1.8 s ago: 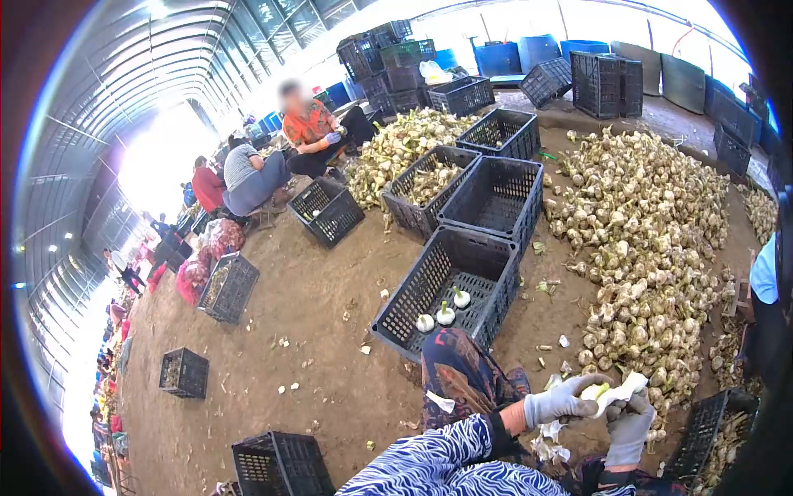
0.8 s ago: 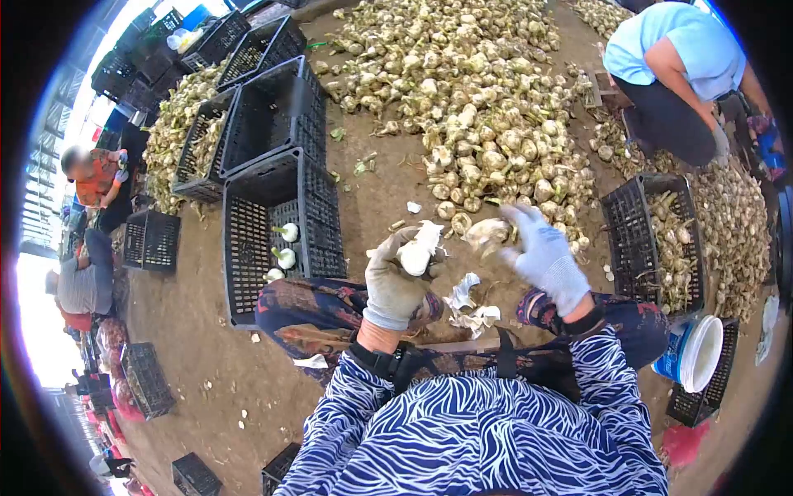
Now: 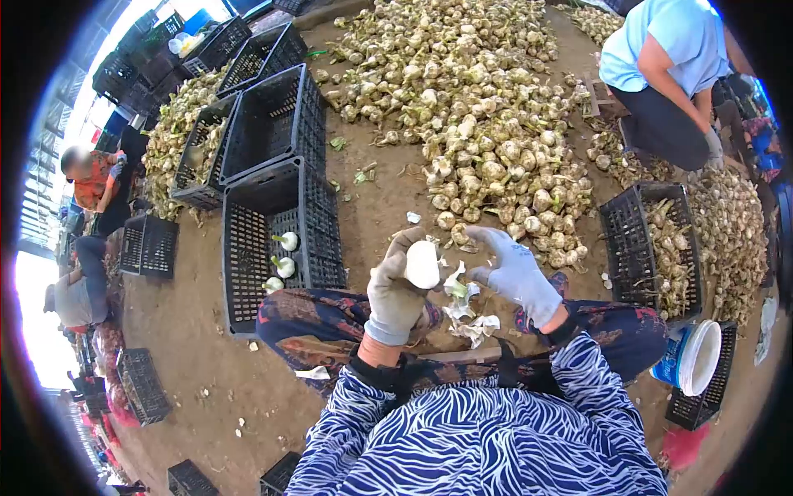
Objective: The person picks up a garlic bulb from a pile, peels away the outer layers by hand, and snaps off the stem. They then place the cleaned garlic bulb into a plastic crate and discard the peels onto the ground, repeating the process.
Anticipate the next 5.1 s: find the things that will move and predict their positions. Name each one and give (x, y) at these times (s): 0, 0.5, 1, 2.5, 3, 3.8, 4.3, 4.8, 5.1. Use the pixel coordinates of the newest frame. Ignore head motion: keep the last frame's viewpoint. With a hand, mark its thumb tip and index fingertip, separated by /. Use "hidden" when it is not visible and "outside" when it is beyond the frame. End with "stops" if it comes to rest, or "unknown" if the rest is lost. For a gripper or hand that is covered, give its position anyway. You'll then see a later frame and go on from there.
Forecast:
garlic bulb: (421, 264) (300, 244) (408, 283) (273, 132) stops
garlic bulb: hidden hidden hidden hidden hidden (482, 223) (438, 223) (452, 267) (456, 269)
left hand: (398, 255)/(420, 232) (332, 232)/(350, 222) (403, 242)/(419, 241) (412, 237)/(405, 228) (345, 202)/(306, 186) (409, 233)/(410, 228) (447, 236)/(426, 206) (471, 284)/(451, 242) (476, 284)/(452, 246)
right hand: (474, 268)/(475, 238) (505, 235)/(502, 234) (553, 253)/(569, 242) (471, 258)/(474, 234) (353, 106)/(353, 101) (469, 245)/(473, 221) (453, 205)/(436, 213) (459, 257)/(461, 250) (494, 269)/(478, 258)

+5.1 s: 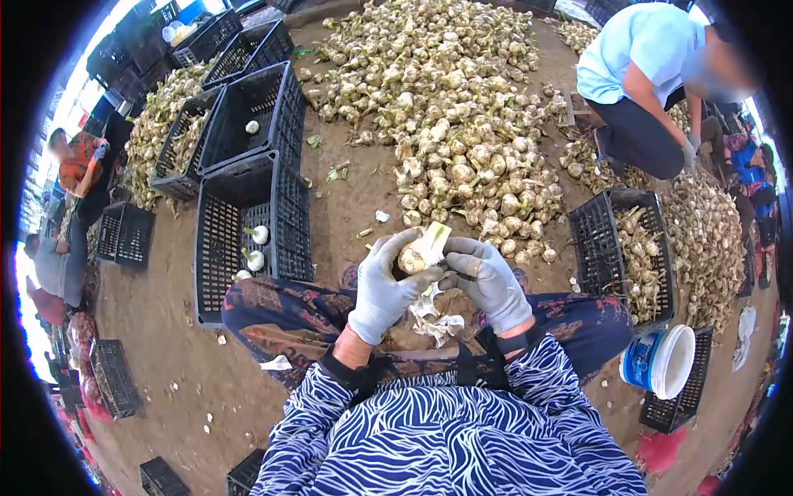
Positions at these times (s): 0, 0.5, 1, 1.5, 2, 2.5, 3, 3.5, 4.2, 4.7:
garlic bulb: (414, 258) (417, 248) (411, 263) (404, 273) (392, 278) (358, 274) (366, 273) (408, 273) (401, 285) (406, 287)
garlic bulb: hidden hidden hidden hidden hidden hidden (489, 255) (420, 232) (412, 259) (417, 258)
left hand: (434, 274)/(412, 237) (393, 231)/(421, 236) (392, 240)/(416, 240) (394, 243)/(390, 220) (384, 255)/(396, 222) (348, 251)/(380, 222) (357, 254)/(359, 242) (420, 253)/(405, 227) (427, 278)/(404, 240) (422, 277)/(410, 234)
right hand: (451, 258)/(437, 248) (452, 256)/(439, 253) (457, 251)/(442, 250) (421, 283)/(424, 266) (453, 264)/(444, 245) (409, 329)/(402, 321) (483, 258)/(493, 251) (438, 219)/(421, 224) (427, 256)/(419, 257) (431, 248)/(427, 250)

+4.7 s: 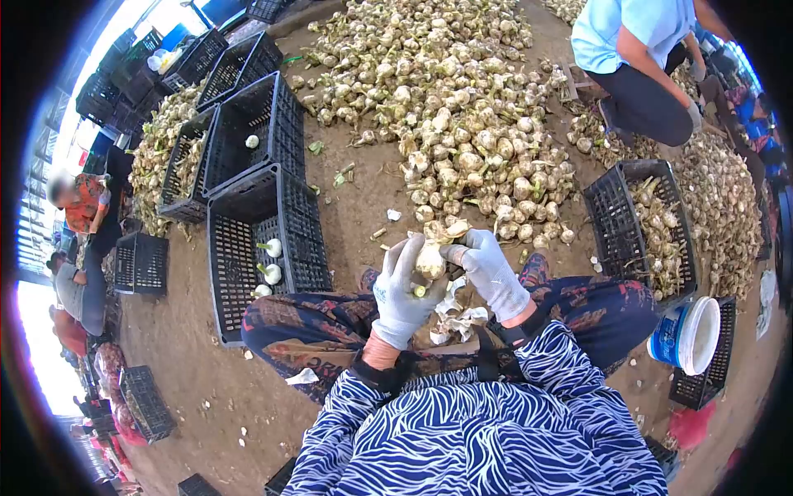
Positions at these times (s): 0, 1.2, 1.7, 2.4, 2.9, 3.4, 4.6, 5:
garlic bulb: (421, 291) (413, 310) (421, 299) (390, 291) (377, 277) (252, 249) (261, 269) (261, 269)
garlic bulb: (430, 260) (435, 272) (429, 246) (396, 260) (369, 244) (243, 235) (261, 228) (261, 228)
garlic bulb: hidden hidden hidden hidden hidden hidden (434, 276) (464, 248)
left hand: (438, 279)/(419, 237) (428, 288)/(439, 260) (421, 273)/(412, 235) (364, 262)/(389, 245) (354, 257)/(370, 246) (242, 244)/(257, 223) (440, 284)/(425, 269) (458, 234)/(464, 228)
right hand: (443, 249)/(439, 251) (472, 208)/(459, 207) (436, 245)/(435, 237) (453, 267)/(449, 230) (430, 333)/(415, 315) (516, 156)/(506, 148) (496, 229)/(490, 214) (464, 253)/(476, 233)

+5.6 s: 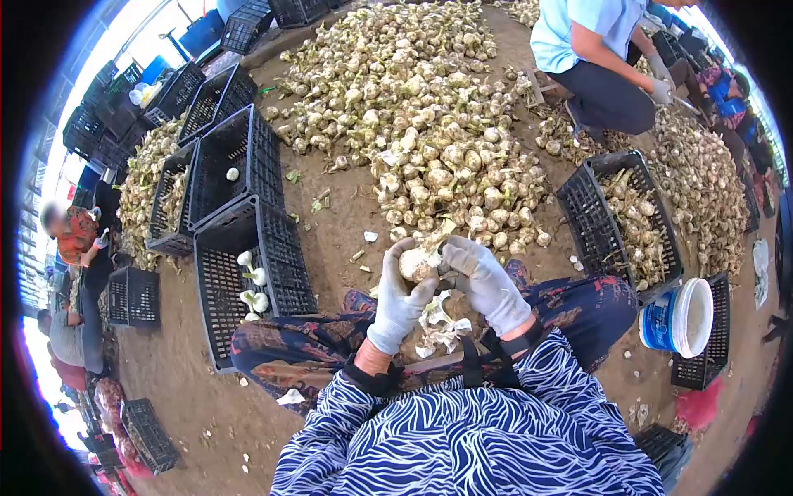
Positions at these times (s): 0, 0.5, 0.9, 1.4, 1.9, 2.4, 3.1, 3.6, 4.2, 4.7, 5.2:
garlic bulb: (416, 264) (424, 270) (405, 265) (393, 259) (398, 273) (401, 266) (402, 295) (411, 296) (386, 289) (360, 296) (366, 300)
left hand: (436, 276)/(413, 241) (431, 284)/(410, 238) (381, 251)/(433, 261) (382, 258)/(397, 251) (394, 266)/(399, 262) (402, 267)/(390, 250) (383, 286)/(402, 273) (401, 283)/(407, 278) (364, 277)/(380, 269) (347, 280)/(357, 272) (355, 276)/(368, 274)
right hand: (449, 251)/(435, 244) (440, 261)/(430, 253) (433, 270)/(423, 262) (409, 296)/(407, 292) (414, 290)/(422, 277) (426, 278)/(426, 270) (445, 276)/(429, 246) (431, 297)/(429, 283) (428, 269)/(429, 263) (383, 318)/(384, 301) (383, 304)/(375, 286)

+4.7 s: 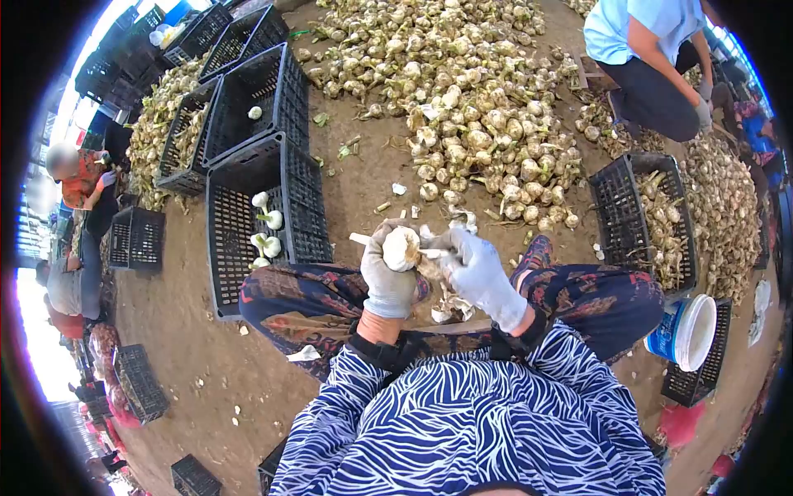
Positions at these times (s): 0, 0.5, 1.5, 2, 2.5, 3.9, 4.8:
garlic bulb: (400, 248) (407, 254) (399, 234) (275, 217) hidden hidden hidden
left hand: (385, 229)/(398, 222) (396, 226)/(410, 226) (386, 224)/(404, 218) (253, 225)/(273, 200) (369, 194)/(377, 193) (451, 201)/(439, 178) (517, 260)/(510, 213)
right hand: (427, 275)/(428, 257) (429, 260)/(424, 239) (428, 254)/(418, 240) (520, 192)/(535, 193) (533, 172)/(548, 180) (474, 190)/(484, 183) (502, 221)/(494, 225)

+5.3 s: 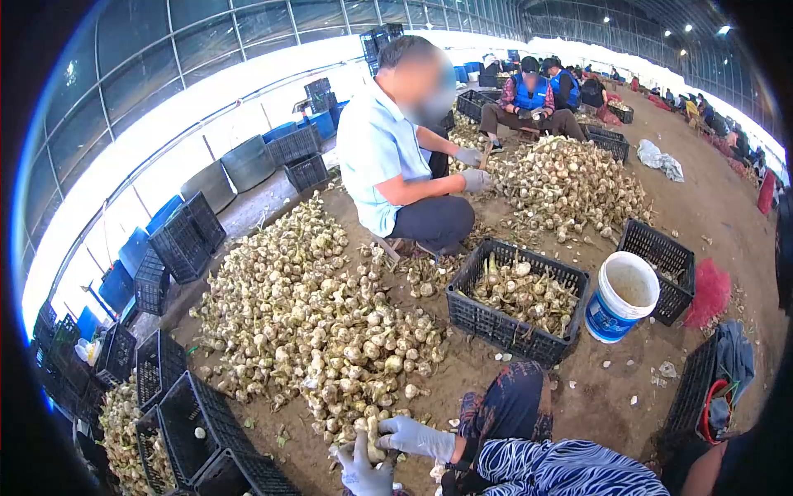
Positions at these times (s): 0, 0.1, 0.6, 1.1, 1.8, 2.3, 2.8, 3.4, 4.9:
garlic bulb: (373, 449) (375, 449) (364, 452) (354, 453) (359, 465) (344, 466) (377, 470) (351, 471) (354, 475)
left hand: (389, 455)/(360, 435) (392, 457)/(363, 438) (387, 457)/(343, 438) (369, 452)/(341, 437) (376, 467)/(333, 451) (343, 466)/(339, 455) (374, 475)/(371, 457) (324, 464)/(355, 466) (368, 477)/(337, 461)
right hand: (376, 445)/(370, 438) (380, 446)/(375, 440) (363, 445)/(360, 432) (364, 449)/(356, 438) (367, 451)/(358, 451) (359, 463)/(356, 453) (375, 425)/(370, 423) (358, 468)/(350, 457) (363, 467)/(356, 462)

